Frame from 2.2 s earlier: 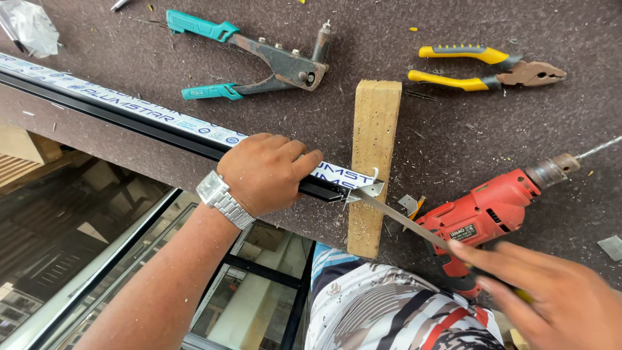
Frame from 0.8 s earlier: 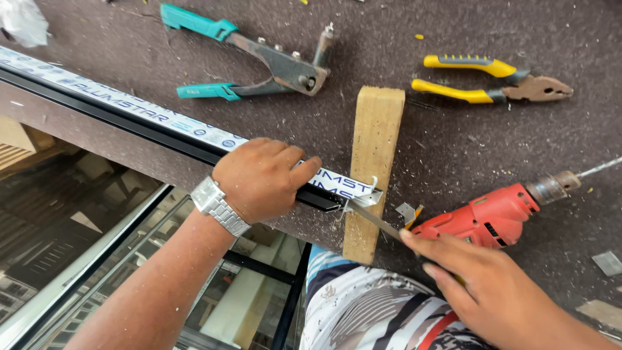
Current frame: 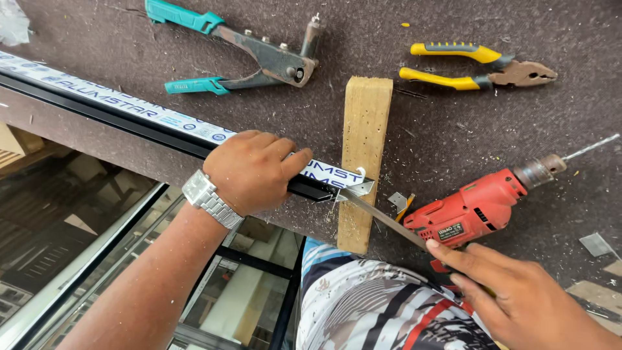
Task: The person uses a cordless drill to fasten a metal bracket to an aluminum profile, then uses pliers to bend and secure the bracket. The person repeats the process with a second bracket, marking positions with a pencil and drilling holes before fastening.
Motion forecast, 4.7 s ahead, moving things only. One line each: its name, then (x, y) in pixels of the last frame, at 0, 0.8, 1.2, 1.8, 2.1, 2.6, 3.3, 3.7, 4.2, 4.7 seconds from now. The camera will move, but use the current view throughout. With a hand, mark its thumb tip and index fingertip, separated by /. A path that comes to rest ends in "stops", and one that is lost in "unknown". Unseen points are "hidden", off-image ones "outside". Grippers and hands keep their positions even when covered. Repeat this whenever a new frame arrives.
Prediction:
black aluminum profile with white film: (165, 128) (158, 124) (150, 121) (159, 121) (157, 120) (154, 117) (134, 103) (109, 93) (114, 88) (123, 90)
metal file with black and yellow handle: (413, 238) (383, 211) (384, 214) (387, 212) (396, 219) (401, 216) (384, 157) (360, 152) (379, 137) (370, 126)
left hand: (286, 178)/(305, 158) (287, 174)/(305, 151) (284, 168)/(302, 150) (287, 171)/(306, 149) (286, 172)/(305, 147) (288, 172)/(302, 146) (297, 163)/(306, 134) (300, 151)/(313, 126) stops
right hand: (435, 267)/(413, 228) (428, 255)/(407, 219) (426, 258)/(407, 221) (436, 261)/(416, 225) (430, 262)/(412, 222) (445, 264)/(430, 227) (376, 226)/(392, 191) (319, 212)/(348, 188) (330, 191)/(367, 168) (324, 191)/(357, 165)

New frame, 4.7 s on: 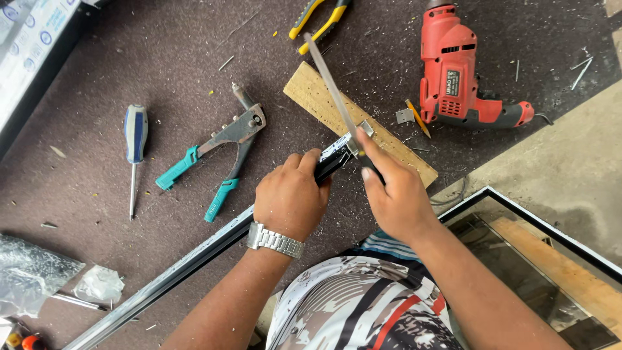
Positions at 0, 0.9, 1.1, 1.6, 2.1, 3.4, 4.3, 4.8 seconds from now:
black aluminum profile with white film: (194, 260) (199, 255) (201, 250) (193, 257) (191, 259) (150, 263) (194, 229) (197, 228)
metal file with black and yellow handle: (342, 111) (350, 118) (360, 160) (432, 96) (353, 133) (392, 95) (397, 78) (397, 78)
left hand: (327, 177)/(317, 155) (324, 175)/(313, 155) (322, 173)/(311, 153) (323, 171)/(310, 153) (315, 172)/(305, 153) (310, 166)/(288, 140) (361, 130)/(364, 120) (357, 129)/(358, 106)
right hand: (371, 181)/(366, 140) (371, 188)/(369, 143) (372, 208)/(370, 160) (429, 174)/(438, 131) (366, 193)/(367, 155) (364, 130)/(376, 122) (366, 117)/(378, 107) (363, 114)/(377, 103)

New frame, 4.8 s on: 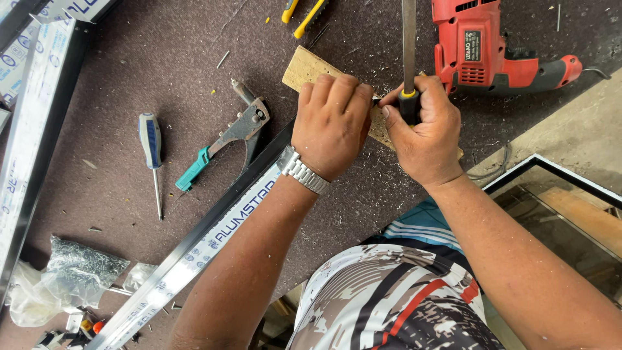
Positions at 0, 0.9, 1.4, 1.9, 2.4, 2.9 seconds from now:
black aluminum profile with white film: (219, 226) (207, 233) (208, 238) (214, 236) (222, 233) (223, 231)
metal file with black and yellow handle: (409, 49) (414, 32) (376, 62) (398, 98) (404, 99) (379, 101)
left hand: (371, 110)/(370, 85) (316, 114)/(310, 108) (350, 103)/(305, 97) (360, 109)/(316, 104) (365, 112)/(317, 110) (363, 118)/(312, 111)
right hand: (374, 94)/(389, 80) (372, 83)/(398, 71) (409, 121)/(408, 79) (459, 135)/(428, 105) (475, 130)/(435, 101) (454, 123)/(414, 99)

